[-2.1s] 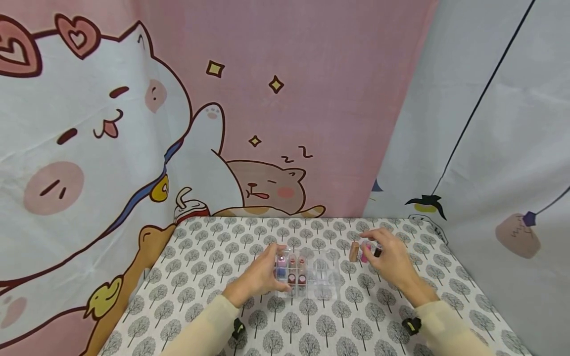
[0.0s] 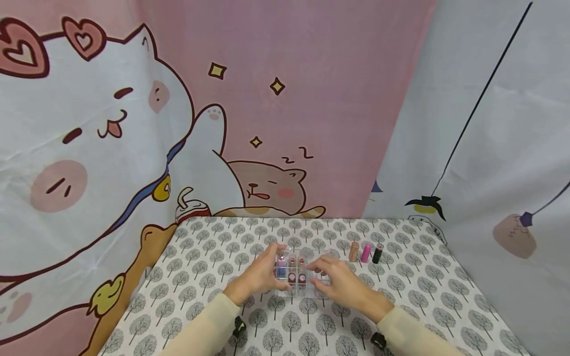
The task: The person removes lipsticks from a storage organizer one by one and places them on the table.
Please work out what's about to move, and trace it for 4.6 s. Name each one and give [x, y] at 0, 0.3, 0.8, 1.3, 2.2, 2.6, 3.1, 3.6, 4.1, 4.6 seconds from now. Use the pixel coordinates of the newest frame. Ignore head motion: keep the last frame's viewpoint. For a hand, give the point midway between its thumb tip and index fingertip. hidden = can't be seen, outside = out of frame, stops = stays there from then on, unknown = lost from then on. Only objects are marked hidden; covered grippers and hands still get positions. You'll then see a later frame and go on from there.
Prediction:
dark red and silver lipstick: [302, 279] [302, 279] [302, 279] [302, 277] [302, 276] [302, 273] [304, 270] [309, 266] [318, 262] [328, 258]
right hand: [314, 276] [310, 276] [306, 278] [306, 281] [305, 277] [305, 274] [308, 269] [313, 264] [324, 259] [334, 257]

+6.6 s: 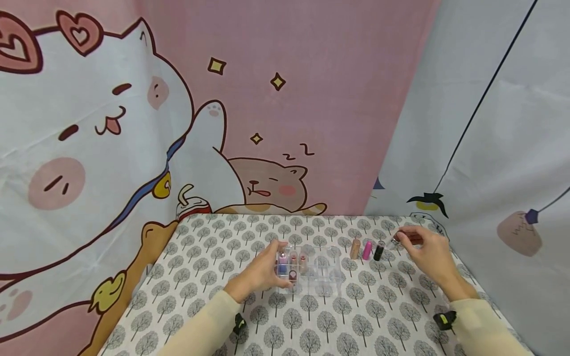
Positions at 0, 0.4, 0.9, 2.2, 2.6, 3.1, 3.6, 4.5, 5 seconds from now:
right hand: [405, 235] [406, 237] [400, 243] [399, 246] [401, 245] [404, 241] [402, 239] [392, 239] [382, 240]

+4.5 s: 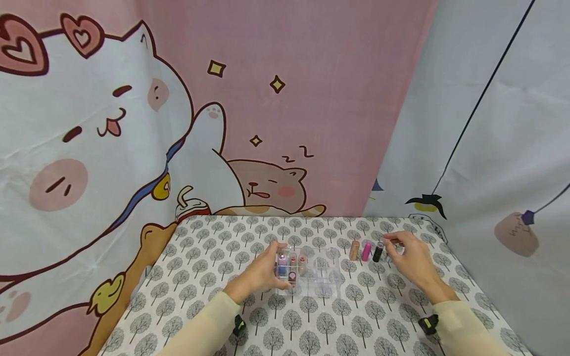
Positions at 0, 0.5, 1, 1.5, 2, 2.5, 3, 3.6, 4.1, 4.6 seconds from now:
right hand: [391, 240] [381, 241] [366, 246] [346, 254] [328, 260] [312, 269] [303, 273] [296, 277] stops

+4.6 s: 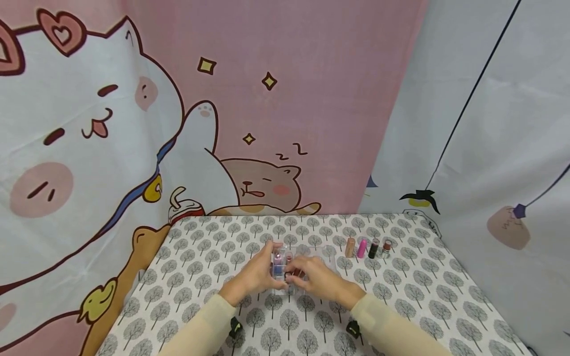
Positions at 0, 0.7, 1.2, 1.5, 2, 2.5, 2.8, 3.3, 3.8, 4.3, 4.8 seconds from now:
dark red and silver lipstick: [289, 274] [289, 273] [290, 272] [290, 270] [296, 267] [303, 261] [310, 259] [322, 252] [339, 246] [352, 245] [357, 253]
right hand: [291, 277] [291, 275] [293, 271] [295, 267] [299, 264] [308, 259] [315, 255] [328, 248] [346, 242] [359, 241] [364, 246]

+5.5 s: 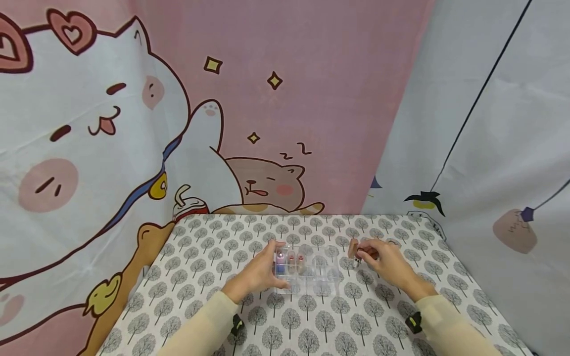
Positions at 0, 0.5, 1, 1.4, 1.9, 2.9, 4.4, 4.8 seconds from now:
right hand: [365, 252] [364, 255] [364, 256] [363, 256] [364, 254] [366, 249] [345, 249] [334, 251]

